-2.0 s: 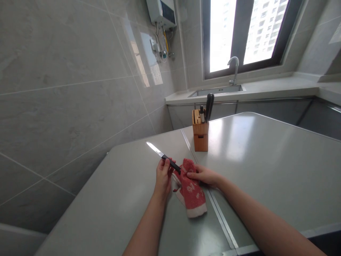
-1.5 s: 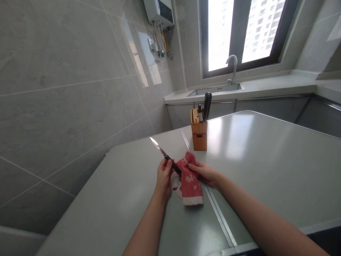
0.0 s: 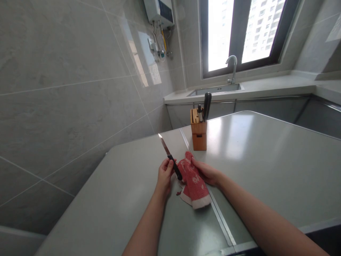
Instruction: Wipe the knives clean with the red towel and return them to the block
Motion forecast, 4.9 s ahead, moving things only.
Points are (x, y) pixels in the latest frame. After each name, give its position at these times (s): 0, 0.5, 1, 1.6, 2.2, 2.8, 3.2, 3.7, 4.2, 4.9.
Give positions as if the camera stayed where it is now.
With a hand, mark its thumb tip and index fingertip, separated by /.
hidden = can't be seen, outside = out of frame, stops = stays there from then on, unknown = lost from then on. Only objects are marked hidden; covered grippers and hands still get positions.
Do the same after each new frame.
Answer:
red patterned towel: (194, 183) (194, 188) (193, 191) stops
right hand: (191, 158)/(184, 166) (188, 163)/(183, 168) (185, 172)/(180, 168) (185, 176)/(181, 171) stops

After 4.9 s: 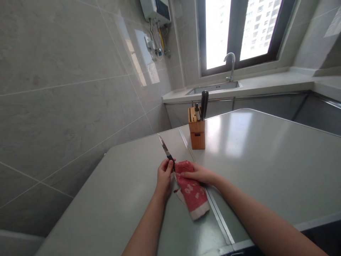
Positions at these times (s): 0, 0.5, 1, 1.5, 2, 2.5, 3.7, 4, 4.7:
small black-handled knife: (169, 155) (169, 155) (172, 155) (172, 155) (167, 154) (155, 155) (182, 122) (183, 124) (186, 113)
left hand: (172, 161)/(174, 160) (172, 161)/(174, 160) (175, 162)/(176, 162) (173, 161)/(176, 162) (170, 161)/(173, 159) (159, 159)/(161, 160) (179, 127)/(180, 121) (181, 128)/(182, 124) (185, 109)/(184, 105)

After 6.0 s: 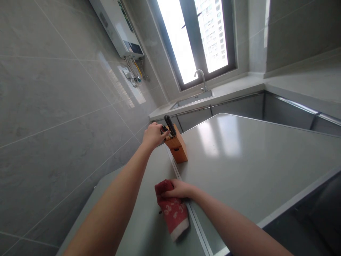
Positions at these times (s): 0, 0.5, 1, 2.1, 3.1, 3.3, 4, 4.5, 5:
large knife with silver and black handle: (166, 131) (165, 130) (165, 131) (165, 131) (150, 113) (132, 113) (136, 179) (150, 174) (157, 171)
red patterned towel: (172, 210) (171, 210) (172, 209) (171, 209) (172, 209) (172, 209) (173, 209) (173, 208) (166, 190)
left hand: (169, 131)/(164, 132) (168, 130)/(164, 132) (168, 130)/(165, 132) (165, 129)/(164, 129) (144, 102)/(142, 102) (106, 102)/(107, 99) (123, 192)/(125, 191) (139, 190)/(139, 187) (144, 186)/(144, 184)
right hand: (164, 197)/(164, 194) (164, 197)/(165, 194) (163, 197)/(165, 194) (163, 197)/(165, 194) (164, 197)/(163, 192) (164, 197)/(163, 192) (164, 196)/(163, 193) (164, 193)/(163, 190) (170, 174)/(168, 172)

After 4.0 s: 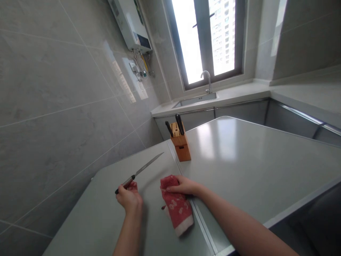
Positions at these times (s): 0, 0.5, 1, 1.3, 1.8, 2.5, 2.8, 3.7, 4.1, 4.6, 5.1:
large knife with silver and black handle: (139, 173) (152, 169) (160, 167) (167, 166) (180, 163) (184, 162) (183, 162) (170, 172) (170, 172) (181, 163) (182, 163)
red patterned towel: (176, 205) (176, 203) (170, 186) (171, 184) (172, 183) (172, 185) (172, 185) (172, 182) (173, 181) (172, 187) (172, 185)
left hand: (126, 185)/(127, 183) (140, 184)/(140, 181) (146, 181)/(146, 178) (151, 179)/(151, 176) (163, 185)/(165, 176) (166, 183)/(169, 178) (165, 183)/(168, 178) (160, 181)/(162, 181) (159, 181)/(161, 181) (166, 184)/(169, 181) (165, 183)/(168, 181)
right hand: (168, 191)/(166, 188) (169, 188)/(166, 185) (175, 171)/(172, 169) (177, 168)/(174, 166) (175, 171)/(175, 167) (175, 171)/(174, 167) (175, 171)/(174, 167) (176, 168)/(175, 165) (177, 167)/(176, 165) (173, 176)/(172, 170) (174, 172)/(173, 168)

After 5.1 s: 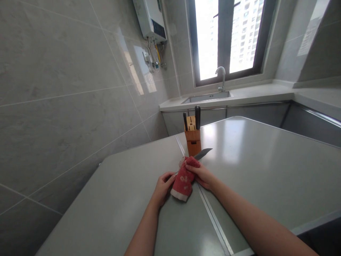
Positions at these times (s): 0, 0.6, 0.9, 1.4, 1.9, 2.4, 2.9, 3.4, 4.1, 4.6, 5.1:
large knife with silver and black handle: (194, 159) (182, 166) (181, 166) (180, 165) (179, 165) (179, 165) (179, 165) (179, 165) (180, 165) (182, 165) (194, 159)
left hand: (176, 176)/(178, 175) (170, 172)/(172, 171) (168, 172)/(170, 171) (165, 171)/(166, 171) (164, 170)/(166, 171) (164, 170)/(166, 171) (164, 170)/(166, 170) (163, 170)/(166, 170) (166, 171)/(167, 171) (171, 173)/(173, 172) (174, 175)/(177, 175)

